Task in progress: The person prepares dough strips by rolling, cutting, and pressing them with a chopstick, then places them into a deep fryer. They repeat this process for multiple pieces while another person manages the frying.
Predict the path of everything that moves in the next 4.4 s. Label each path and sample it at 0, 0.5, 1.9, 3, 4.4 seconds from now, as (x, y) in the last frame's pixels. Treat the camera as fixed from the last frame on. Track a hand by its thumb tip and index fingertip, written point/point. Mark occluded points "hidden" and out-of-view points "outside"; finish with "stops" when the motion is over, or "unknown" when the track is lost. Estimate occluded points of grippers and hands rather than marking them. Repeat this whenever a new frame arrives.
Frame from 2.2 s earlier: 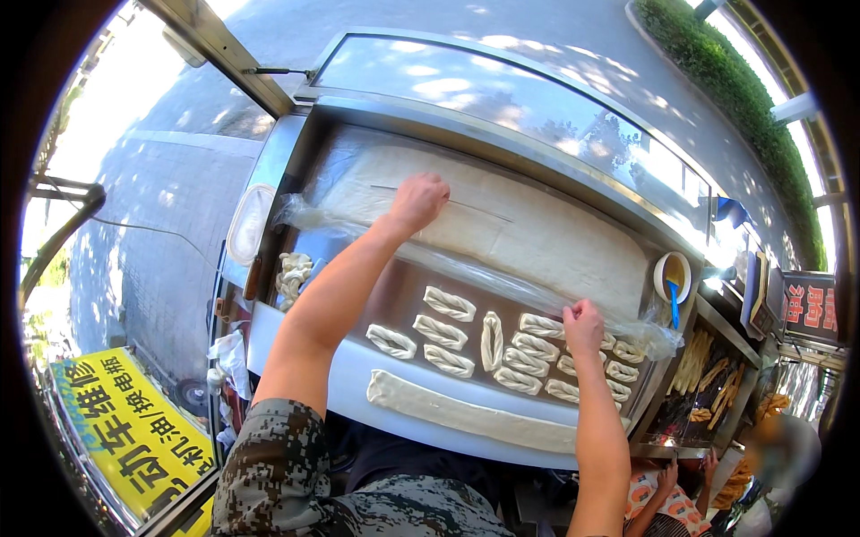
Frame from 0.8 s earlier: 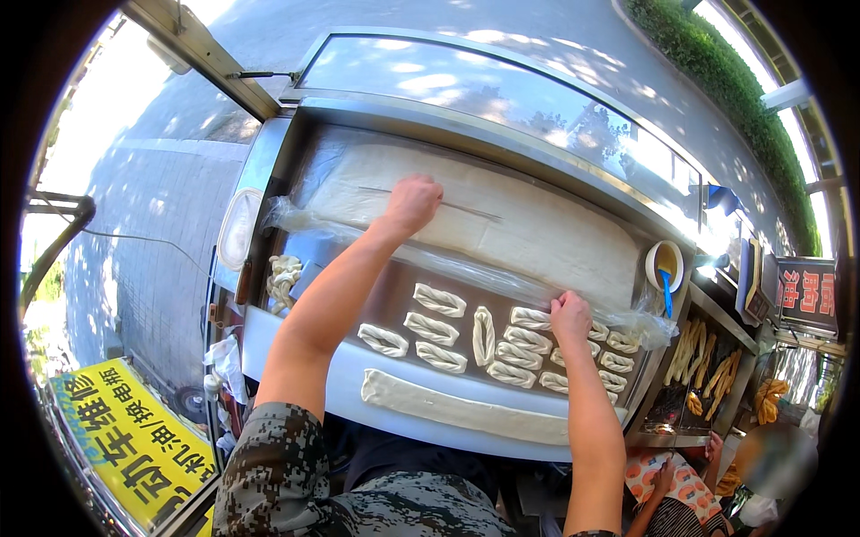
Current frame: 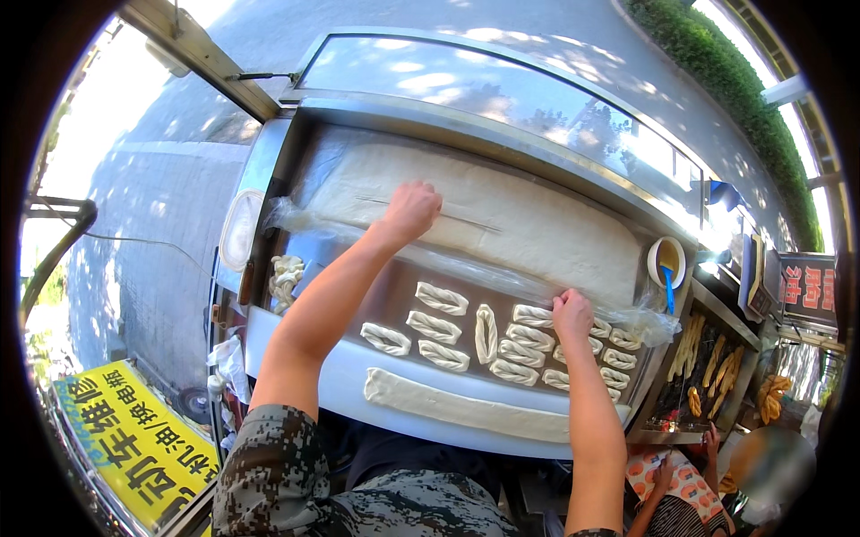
thin wooden chopstick: (430, 212) (430, 206) (441, 188) (583, 246) (576, 248)
clear plastic film: (464, 251) (461, 250) (462, 251) (496, 258) (487, 257)
left hand: (434, 208)/(431, 209) (434, 205)/(431, 206) (443, 187)/(441, 186) (593, 244)/(592, 247) (586, 242)/(584, 243)

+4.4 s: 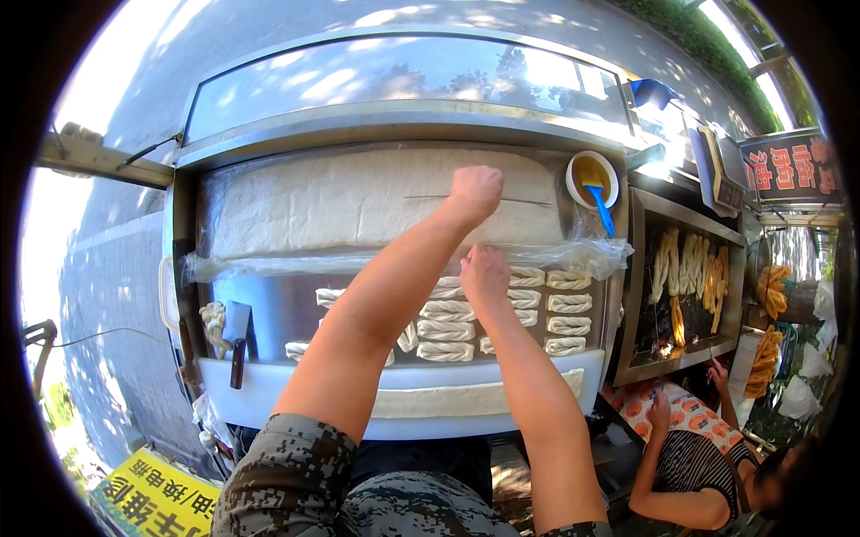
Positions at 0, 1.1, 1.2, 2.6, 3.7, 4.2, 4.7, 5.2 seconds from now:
thin wooden chopstick: (480, 199) (261, 311) (259, 312) (261, 311) (266, 314) (264, 315) (267, 243) (260, 303)
clear plastic film: (387, 240) (364, 236) (362, 236) (372, 232) stops
left hand: (488, 189)/(488, 191) (264, 308)/(262, 307) (264, 308)/(262, 308) (266, 310)/(264, 310) (269, 312)/(266, 312) (267, 312)/(266, 311) (275, 238)/(275, 239) (263, 305)/(261, 294)
right hand: (463, 261)/(473, 256) (475, 255)/(482, 255) (475, 255)/(483, 255) (475, 255)/(483, 254) (475, 254)/(484, 254) (475, 254)/(484, 253) (475, 253)/(484, 253) (492, 263)/(500, 253)

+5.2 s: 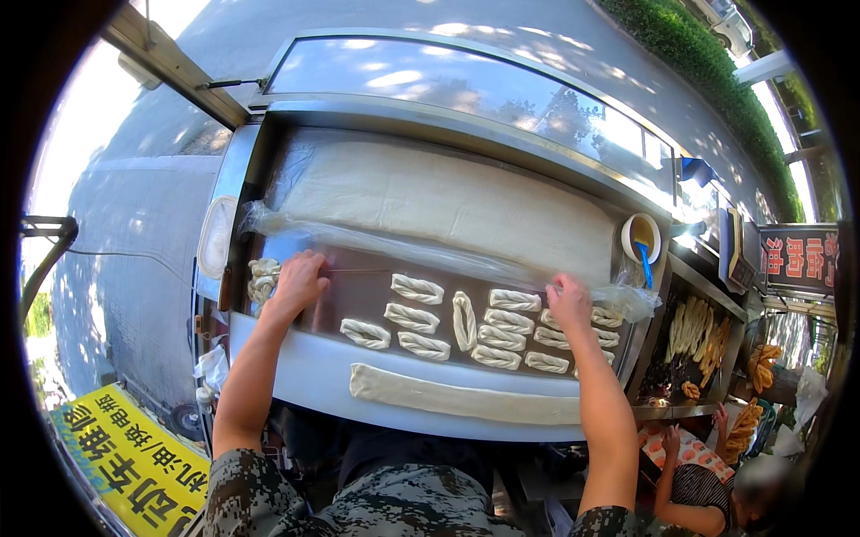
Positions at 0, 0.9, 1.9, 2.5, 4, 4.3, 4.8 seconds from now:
clear plastic film: (447, 239) (450, 198) (455, 178) (457, 169) (457, 157) stops
large steel cleaver: hidden hidden hidden hidden (319, 168) (319, 173) (338, 187)
left hand: (324, 275)/(325, 263) (339, 192)/(345, 169) (290, 136)/(288, 139) (312, 168)/(308, 150) (325, 206)/(302, 191) (289, 195)/(266, 176) (316, 189)/(320, 186)
right hand: (548, 289)/(557, 281) (599, 244)/(597, 240) (605, 247)/(613, 226) (604, 236)/(616, 223) (349, 176)/(368, 175) (349, 178)/(368, 177) (357, 190)/(374, 188)

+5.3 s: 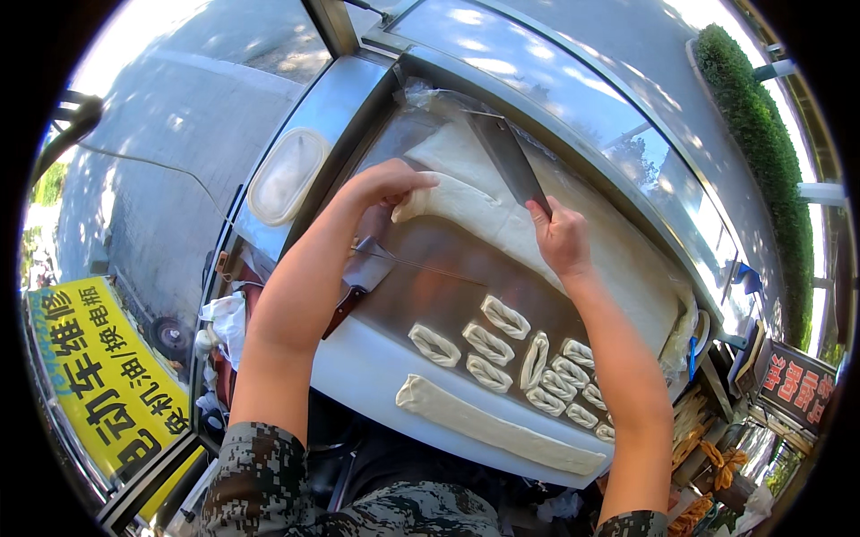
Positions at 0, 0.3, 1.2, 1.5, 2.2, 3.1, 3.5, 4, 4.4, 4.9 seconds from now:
large steel cleaver: (511, 161) (537, 206) (524, 214) (542, 229) (596, 248) (595, 268) (600, 280) (624, 282) (645, 300) (632, 307)
long thick dough strip: (517, 240) (537, 249) (533, 250) (538, 257) (549, 263) (551, 280) (562, 292) (561, 288) (563, 308) (559, 302)
left hand: (430, 181)/(409, 191) (462, 200)/(439, 188) (487, 220)/(466, 194) (530, 226)/(528, 219) (515, 224)/(481, 215) (552, 286)/(534, 256) (591, 276)/(587, 266) (562, 268)/(538, 267) (594, 304)/(567, 286) (606, 333)/(583, 307)
right hand: (528, 207)/(539, 213) (566, 236)/(580, 243) (565, 240)/(578, 246) (562, 248)/(574, 251) (613, 281)/(619, 286) (622, 293)/(631, 298) (615, 297)/(621, 301) (633, 311)/(635, 310) (657, 328)/(660, 333) (652, 330)/(660, 333)

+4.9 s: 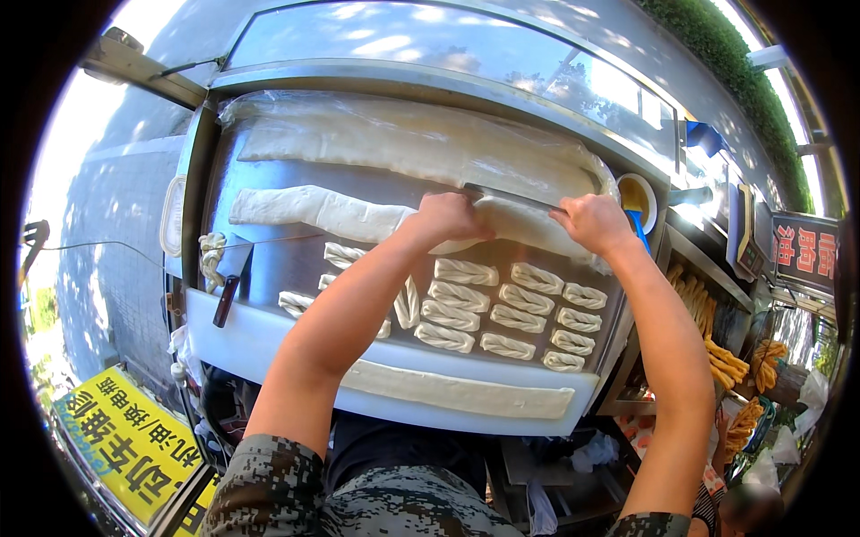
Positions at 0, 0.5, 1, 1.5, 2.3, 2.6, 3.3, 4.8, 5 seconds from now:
clear plastic film: (426, 130) (426, 130) (426, 130) (426, 130) (426, 130) (438, 136) (448, 140) (429, 138) (428, 134)
large steel cleaver: (513, 197) (522, 204) (540, 191) (630, 254) (566, 187) (540, 197) (560, 218) (450, 197) (244, 191)
long thick dough strip: (410, 223) (407, 226) (427, 226) (421, 233) (454, 235) (418, 225) stops
left hand: (492, 239)/(462, 221) (508, 202)/(502, 193) (480, 190)/(466, 192) (538, 236)/(511, 217) (496, 223)/(490, 215) (473, 208)/(466, 202) (509, 213)/(499, 207) (379, 222)/(382, 214) (223, 236)/(224, 232)
right hand: (553, 214)/(571, 215) (554, 219)/(568, 221) (569, 217)/(578, 221) (607, 287)/(598, 295) (545, 242)/(544, 236) (611, 242)/(601, 239) (608, 246)/(619, 224) (626, 250)/(652, 229) (629, 267)/(629, 261)

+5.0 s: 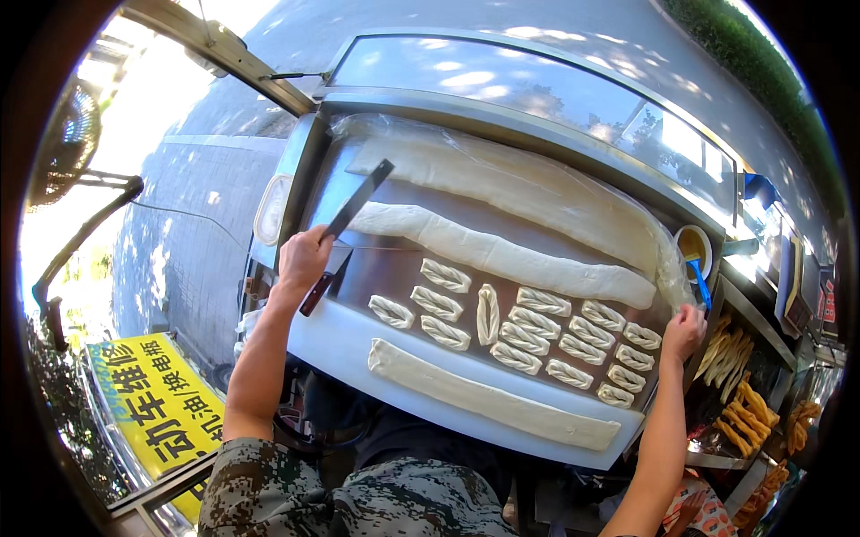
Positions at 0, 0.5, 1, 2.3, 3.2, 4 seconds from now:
clear plastic film: (517, 175) (514, 163) (522, 176) (498, 223) (504, 232) (529, 228)
left hand: (332, 235)/(332, 232) (297, 208)/(290, 204) (393, 144)/(396, 120) (334, 234)/(338, 229) (387, 237)/(388, 227) (367, 335)/(362, 323)
right hand: (685, 313)/(685, 307) (667, 276)/(679, 251) (653, 261)/(656, 257) (675, 310)/(675, 296) (624, 306)/(627, 290) (600, 437)/(626, 433)

